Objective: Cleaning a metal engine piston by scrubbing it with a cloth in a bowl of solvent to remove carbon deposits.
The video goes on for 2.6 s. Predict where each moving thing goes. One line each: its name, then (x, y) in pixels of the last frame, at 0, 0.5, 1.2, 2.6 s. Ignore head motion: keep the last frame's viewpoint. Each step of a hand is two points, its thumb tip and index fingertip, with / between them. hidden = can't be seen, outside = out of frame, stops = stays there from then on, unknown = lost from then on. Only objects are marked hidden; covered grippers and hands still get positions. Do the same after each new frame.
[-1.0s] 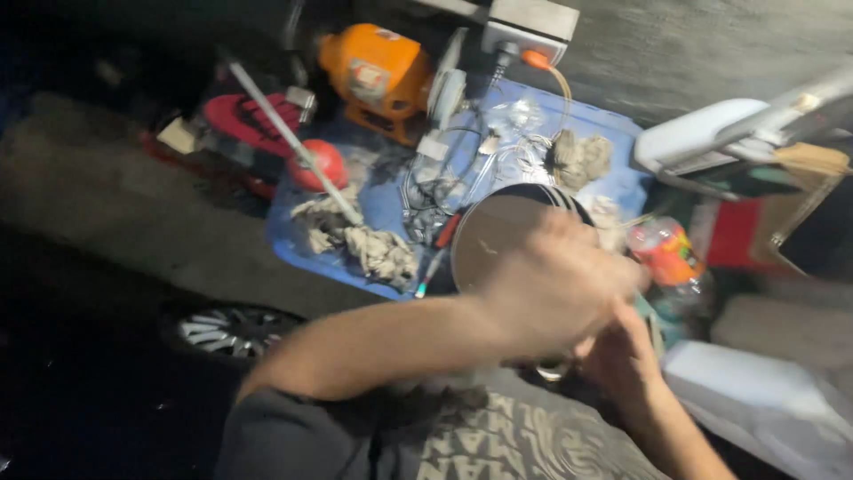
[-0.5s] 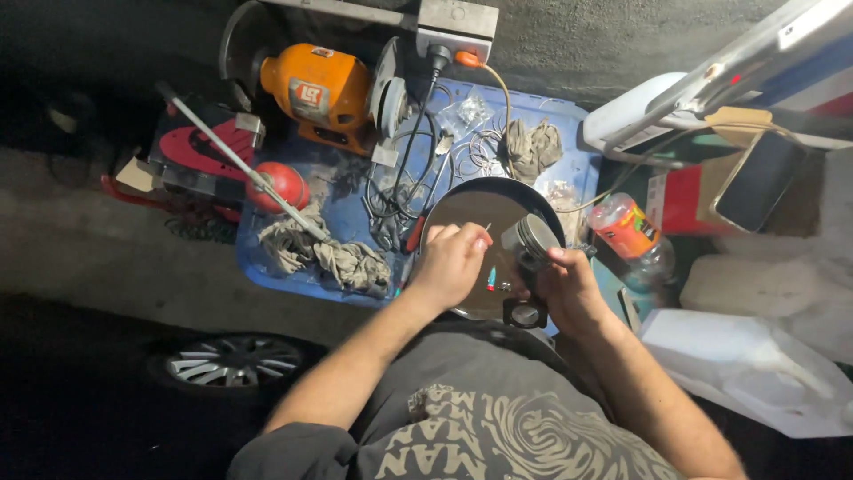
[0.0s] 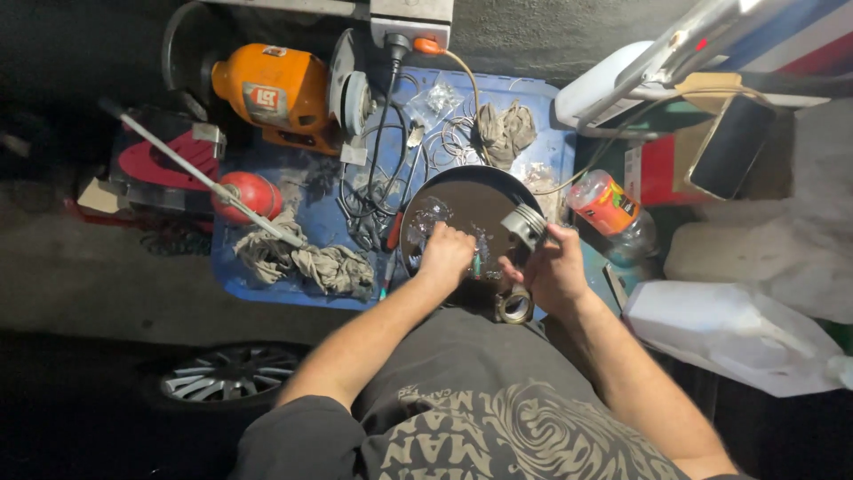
metal piston with connecting rod: (525, 233) (484, 223) (500, 219) (476, 226)
left hand: (465, 243)/(464, 247) (452, 248)/(452, 250) (450, 252)/(450, 255) (476, 239)/(452, 243)
right hand: (552, 221)/(503, 235) (473, 226)/(494, 221) (485, 213)/(494, 228) (493, 217)/(503, 213)

